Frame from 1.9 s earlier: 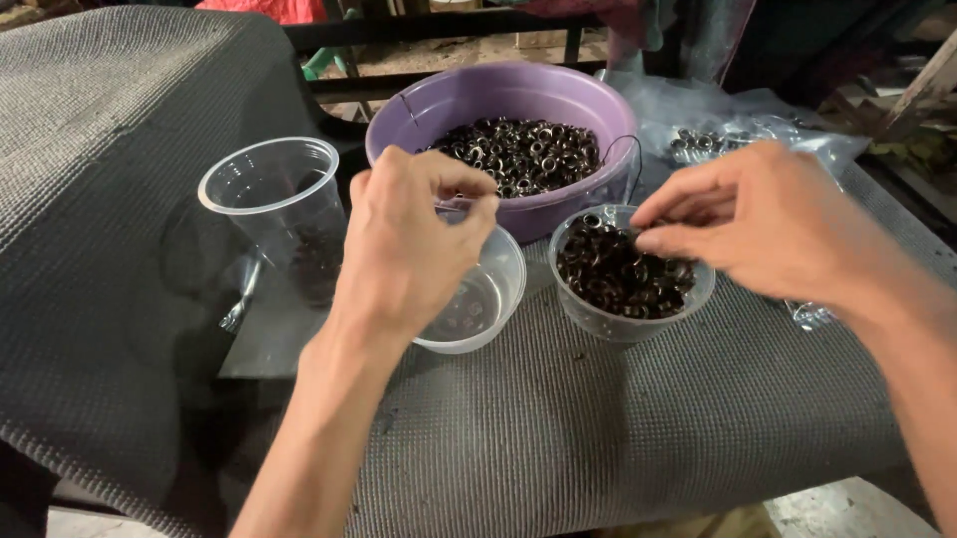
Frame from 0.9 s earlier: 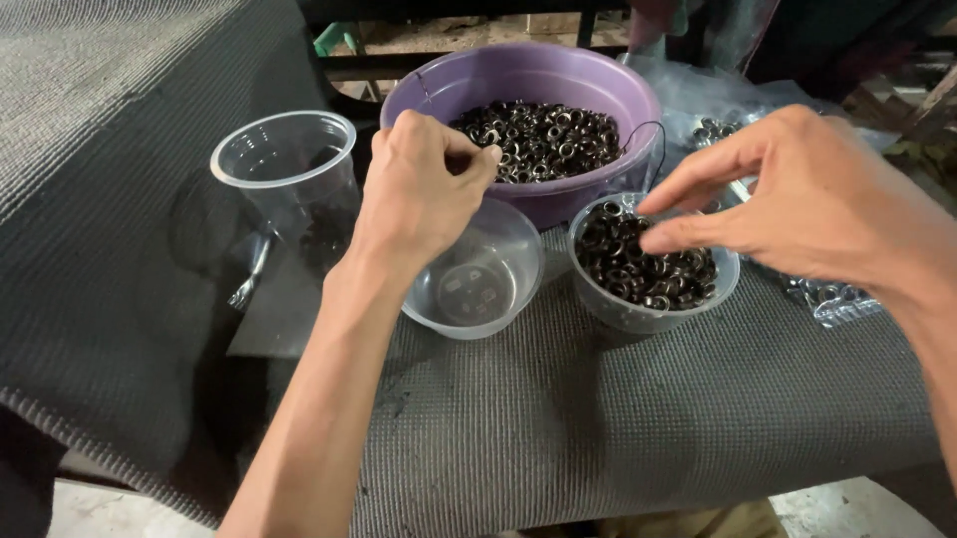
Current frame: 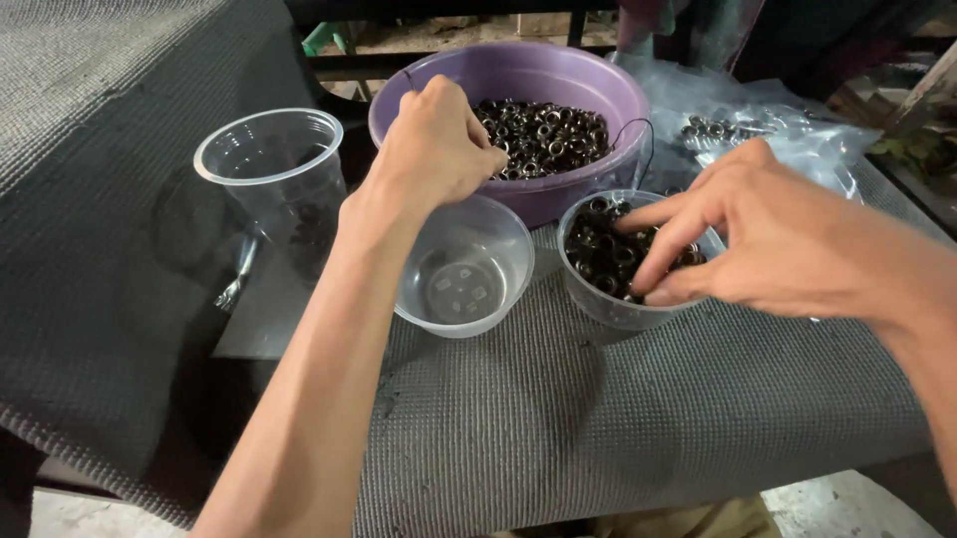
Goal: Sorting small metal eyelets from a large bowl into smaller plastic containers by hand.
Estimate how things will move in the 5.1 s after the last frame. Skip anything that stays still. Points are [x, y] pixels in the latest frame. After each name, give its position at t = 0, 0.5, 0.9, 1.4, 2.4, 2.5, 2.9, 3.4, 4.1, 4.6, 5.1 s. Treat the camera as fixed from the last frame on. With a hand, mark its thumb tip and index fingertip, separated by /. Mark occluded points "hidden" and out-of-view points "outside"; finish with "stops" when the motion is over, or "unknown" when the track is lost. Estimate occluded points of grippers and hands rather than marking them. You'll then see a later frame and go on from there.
dark metal eyelet: hidden [679, 335] [679, 335] [679, 335] [649, 225] hidden hidden hidden hidden hidden hidden
small cluster of dark metal eyelets: hidden hidden hidden hidden hidden hidden hidden hidden hidden [504, 86] [540, 69]
left hand: [460, 164]/[464, 190] [488, 129]/[496, 161] [528, 139]/[536, 159] [557, 156]/[507, 204] [600, 227]/[630, 200] [611, 220]/[633, 215] [445, 137]/[466, 120] [471, 177]/[481, 138] [493, 102]/[478, 96] [500, 105]/[498, 106] [488, 80]/[488, 79]
right hand: [652, 309]/[640, 311] [651, 231]/[638, 239] [624, 236]/[626, 226] [697, 320]/[701, 307] [651, 247]/[650, 223] [644, 249]/[650, 217] [601, 119]/[605, 97] [535, 180]/[514, 175] [517, 87]/[501, 85] [508, 85]/[505, 78] [547, 72]/[535, 60]

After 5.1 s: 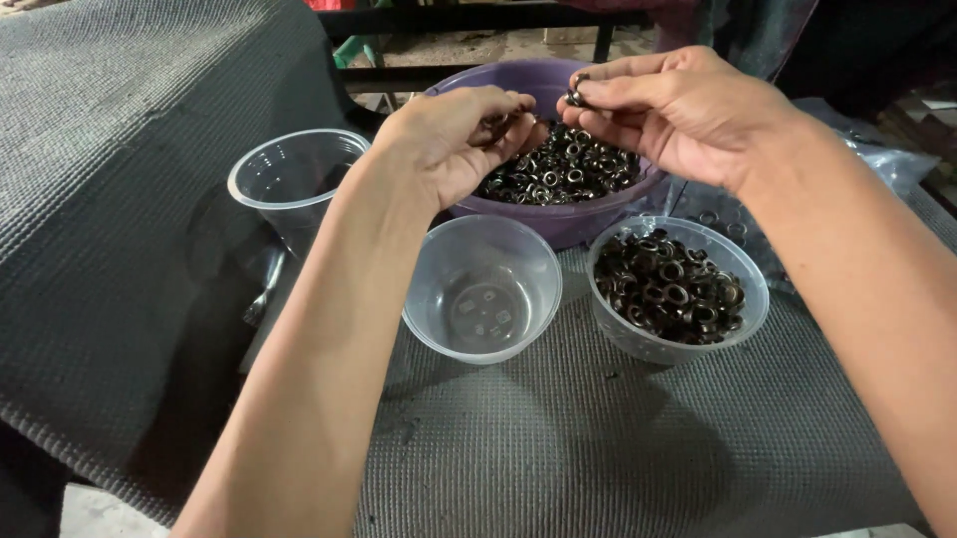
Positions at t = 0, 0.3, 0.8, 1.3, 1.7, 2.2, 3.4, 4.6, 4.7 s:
handful of dark metal eyelets: [505, 126] [513, 125] [514, 121] [529, 120] [516, 134] hidden [465, 202] [460, 225] [461, 220]
small cluster of dark metal eyelets: [576, 93] [581, 94] [573, 88] [581, 97] [576, 114] [580, 165] [518, 213] [495, 188] [497, 183]
left hand: [522, 103]/[522, 101] [507, 92]/[519, 101] [503, 82]/[538, 103] [525, 103]/[539, 101] [500, 121]/[523, 104] [484, 116]/[499, 118] [455, 192]/[466, 180] [469, 182]/[482, 205] [459, 172]/[498, 194]
right hand: [584, 96]/[571, 83] [588, 99]/[576, 83] [575, 87]/[570, 77] [582, 95]/[580, 88] [577, 110]/[572, 108] [583, 168]/[574, 160] [517, 224]/[514, 207] [498, 197]/[479, 197] [500, 185]/[484, 196]

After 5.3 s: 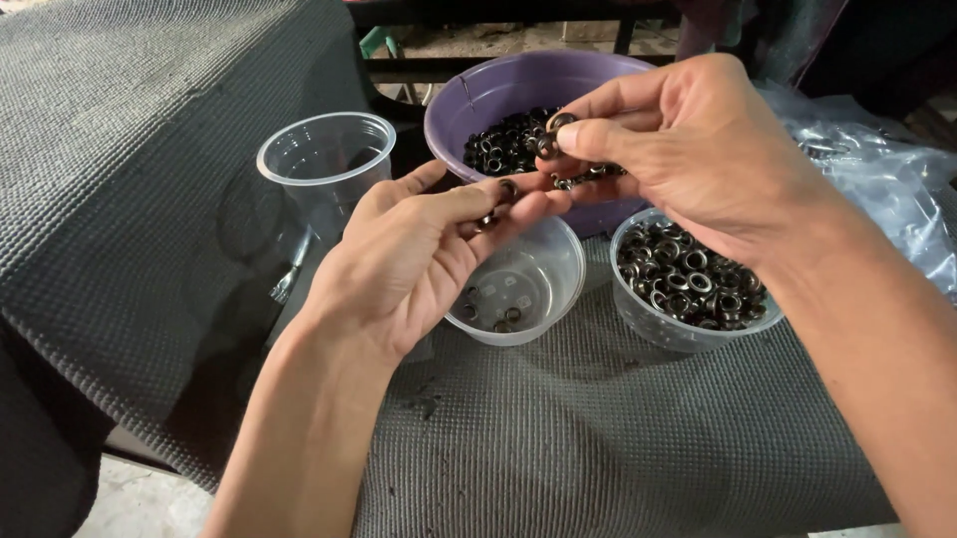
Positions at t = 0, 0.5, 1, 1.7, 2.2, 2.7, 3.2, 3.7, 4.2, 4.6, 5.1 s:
handful of dark metal eyelets: [495, 206] [480, 238] [480, 235] [478, 244] [453, 260] [454, 255] [462, 248] [468, 233] [475, 217] [466, 216] [487, 221]
small cluster of dark metal eyelets: [553, 138] [558, 144] [536, 179] [539, 169] hidden hidden hidden hidden hidden hidden hidden
dark metal eyelet: hidden hidden hidden hidden hidden hidden hidden hidden hidden [465, 199] [493, 196]
left hand: [497, 188]/[507, 171] [509, 192]/[517, 176] [496, 170]/[536, 191] [511, 185]/[532, 181] [492, 199]/[516, 201] [484, 192]/[499, 195] [461, 222]/[483, 179] [484, 238]/[497, 192] [470, 189]/[477, 201] [454, 197]/[466, 206] [490, 192]/[477, 234]
right hand: [555, 140]/[547, 135] [562, 148]/[557, 138] [538, 189]/[535, 173] [546, 171]/[528, 180] [520, 186]/[514, 180] [523, 190]/[520, 188] [475, 254]/[442, 237] [532, 267]/[523, 308] [356, 102]/[350, 101] [380, 77]/[365, 61] [498, 195]/[492, 193]

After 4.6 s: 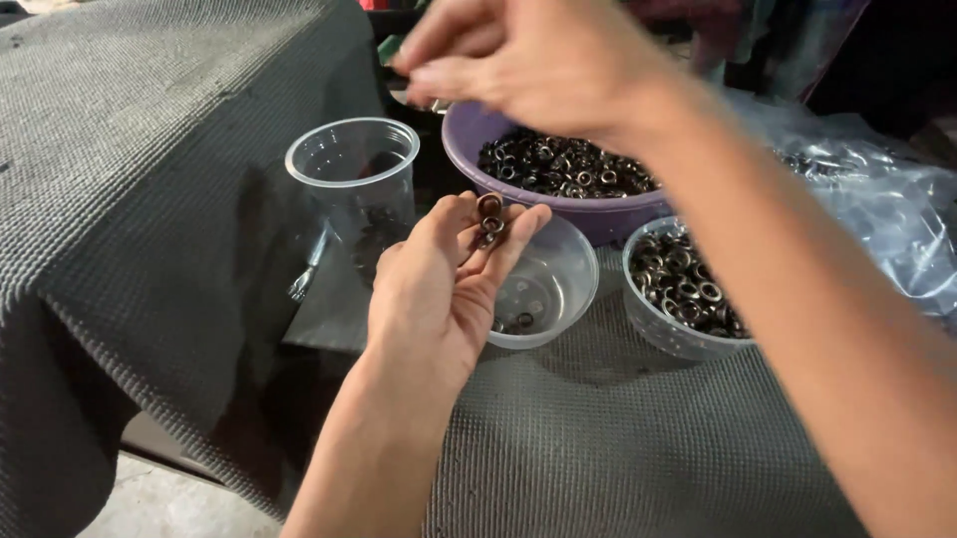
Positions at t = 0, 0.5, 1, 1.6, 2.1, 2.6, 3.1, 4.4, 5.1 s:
handful of dark metal eyelets: [489, 221] [511, 226] [528, 216] hidden hidden hidden hidden hidden hidden
dark metal eyelet: [489, 205] [517, 203] [544, 185] [549, 193] [550, 241] hidden hidden hidden hidden
handful of dark metal eyelets: hidden hidden hidden hidden hidden hidden [566, 163] [535, 170] [504, 218]
left hand: [478, 202]/[489, 212] [514, 199]/[503, 238] [530, 219]/[531, 197] [538, 254]/[536, 243] [548, 148]/[546, 133] [558, 197]/[549, 175] [583, 167]/[580, 155] [534, 174]/[542, 151] [531, 238]/[533, 199]
right hand: [415, 85]/[400, 70] [522, 201]/[516, 199] [547, 194]/[550, 188] [550, 197]/[544, 187] [554, 247]/[532, 228] [626, 208]/[602, 196] [677, 160]/[663, 156] [571, 162]/[552, 144] [522, 198]/[519, 195]

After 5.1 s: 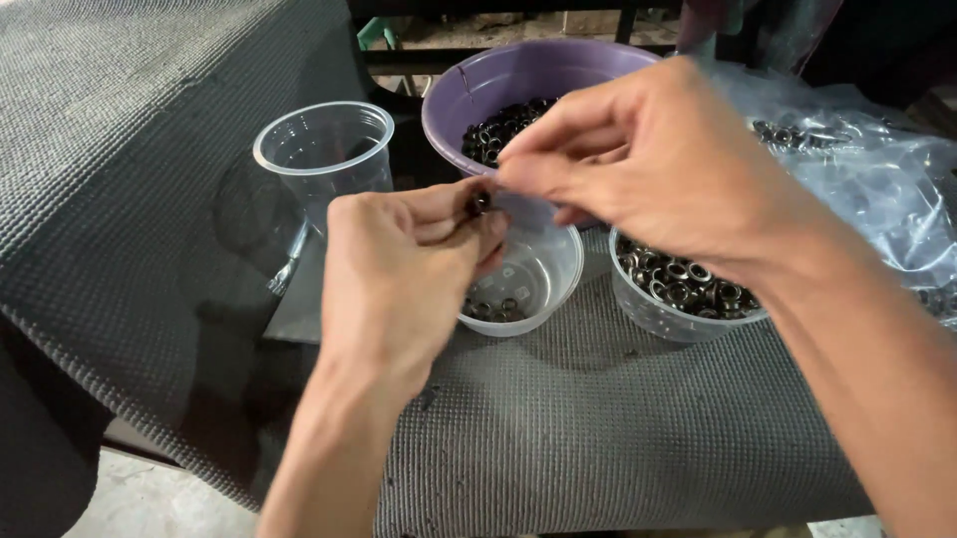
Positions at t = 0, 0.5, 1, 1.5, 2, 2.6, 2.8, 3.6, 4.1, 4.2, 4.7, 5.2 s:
handful of dark metal eyelets: [480, 202] [488, 223] [483, 231] [475, 208] [476, 223] [458, 203] [452, 194] [463, 203] [464, 209] [479, 217] [479, 204] [477, 218]
dark metal eyelet: hidden [527, 180] [539, 175] [536, 158] [515, 180] hidden hidden hidden hidden hidden hidden hidden
shiny metal eyelet: hidden hidden hidden hidden hidden hidden hidden [522, 192] [518, 188] [526, 180] [540, 298] [540, 298]
left hand: [508, 221]/[511, 180] [506, 214]/[482, 167] [476, 206]/[480, 191] [457, 195]/[486, 180] [474, 196]/[487, 193] [444, 193]/[458, 195] [436, 185]/[453, 185] [448, 187]/[457, 187] [449, 195]/[461, 195] [465, 193]/[478, 198] [466, 188]/[474, 180] [476, 195]/[470, 197]
right hand: [497, 179]/[495, 177] [522, 168]/[506, 161] [539, 182]/[523, 157] [541, 158]/[537, 151] [516, 183]/[510, 172] [355, 106]/[361, 92] [447, 144]/[469, 119] [510, 223]/[515, 175] [515, 212]/[516, 191] [519, 204]/[530, 185] [534, 169]/[535, 149] [511, 203]/[512, 188]

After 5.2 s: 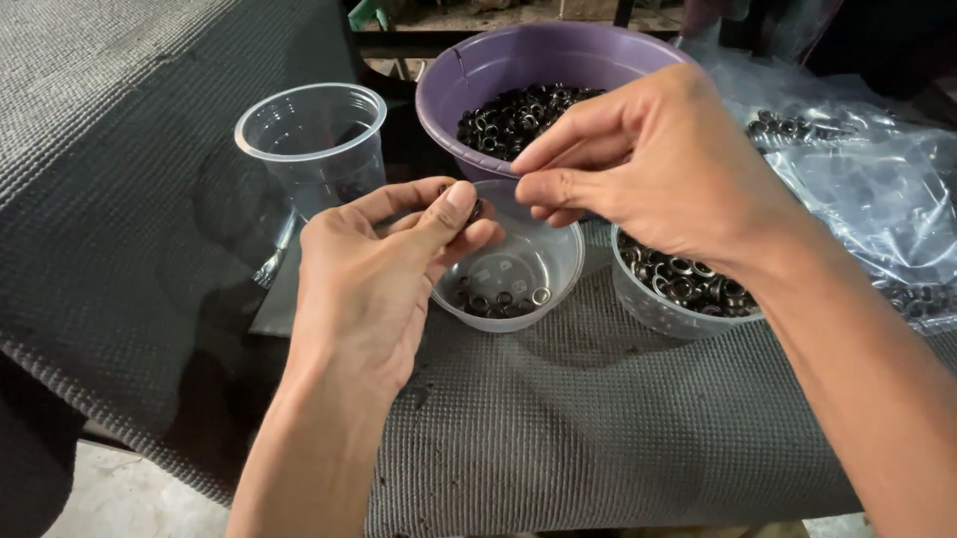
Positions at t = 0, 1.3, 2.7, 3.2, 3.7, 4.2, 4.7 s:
handful of dark metal eyelets: [474, 211] [456, 196] [505, 145] [510, 161] [538, 171] [512, 184] hidden
dark metal eyelet: hidden hidden hidden [618, 127] [625, 141] [609, 142] [572, 180]
left hand: [473, 187]/[466, 188] [480, 188]/[472, 196] [503, 146]/[517, 153] [522, 173]/[535, 158] [529, 165]/[551, 160] [519, 193]/[527, 176] [499, 205]/[504, 197]
right hand: [510, 195]/[511, 179] [559, 295]/[539, 282] [518, 174]/[505, 121] [608, 146]/[590, 119] [622, 162]/[593, 131] [613, 158]/[578, 130] [574, 182]/[529, 160]

